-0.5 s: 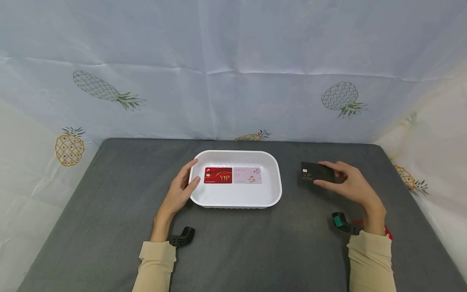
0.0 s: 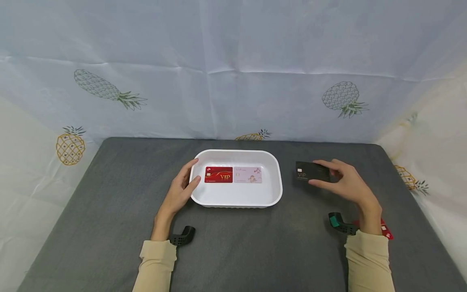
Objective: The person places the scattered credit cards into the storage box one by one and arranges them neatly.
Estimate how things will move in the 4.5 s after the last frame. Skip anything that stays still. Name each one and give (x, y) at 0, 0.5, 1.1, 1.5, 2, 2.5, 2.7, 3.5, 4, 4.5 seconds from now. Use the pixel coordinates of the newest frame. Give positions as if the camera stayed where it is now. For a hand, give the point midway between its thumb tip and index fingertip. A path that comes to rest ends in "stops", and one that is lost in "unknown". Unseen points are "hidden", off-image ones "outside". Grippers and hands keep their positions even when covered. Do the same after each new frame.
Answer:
black VIP card: (313, 171) (304, 170) (299, 169) (291, 169) (276, 171) (259, 177) (250, 180) (223, 184) (222, 189) (221, 190)
right hand: (314, 175) (305, 174) (301, 173) (293, 173) (278, 175) (260, 180) (250, 182) (222, 187) (220, 190) (218, 193)

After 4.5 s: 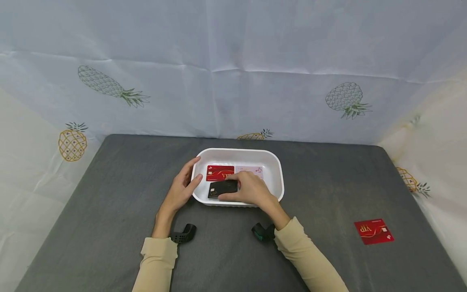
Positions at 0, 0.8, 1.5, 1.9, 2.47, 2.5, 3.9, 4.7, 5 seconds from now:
right hand: (220, 191) (219, 193) (220, 189) (224, 184) (232, 183) (233, 183) (255, 184) (273, 194) (278, 195)

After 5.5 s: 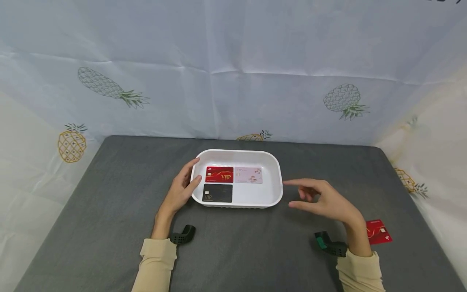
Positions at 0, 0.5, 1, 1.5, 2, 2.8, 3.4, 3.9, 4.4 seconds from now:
red VIP card: (373, 232) (373, 232) (373, 232) (373, 232) (373, 232) (374, 232) (374, 232) (370, 222) (367, 220)
right hand: (289, 198) (307, 207) (328, 210) (350, 215) (376, 219) (378, 231) (379, 233) (374, 224) (372, 222)

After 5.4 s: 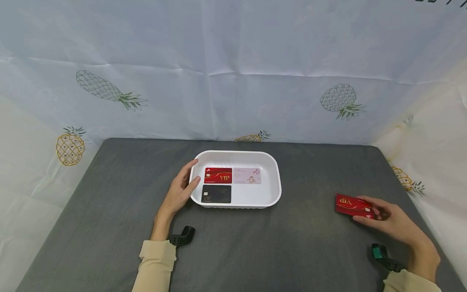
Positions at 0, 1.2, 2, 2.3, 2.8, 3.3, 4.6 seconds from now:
red VIP card: (355, 207) (345, 196) (327, 187) (317, 184) (309, 182) (290, 179) (256, 183)
right hand: (362, 210) (351, 201) (332, 192) (322, 190) (313, 187) (295, 183) (260, 186)

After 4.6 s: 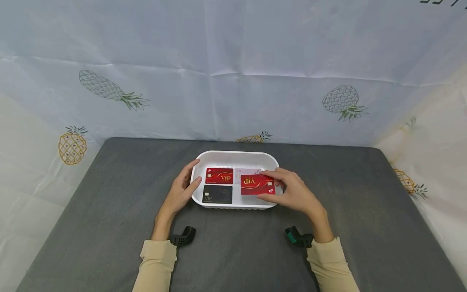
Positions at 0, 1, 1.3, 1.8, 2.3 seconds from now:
red VIP card: (258, 184) (249, 190) (249, 191) stops
right hand: (262, 187) (249, 192) stops

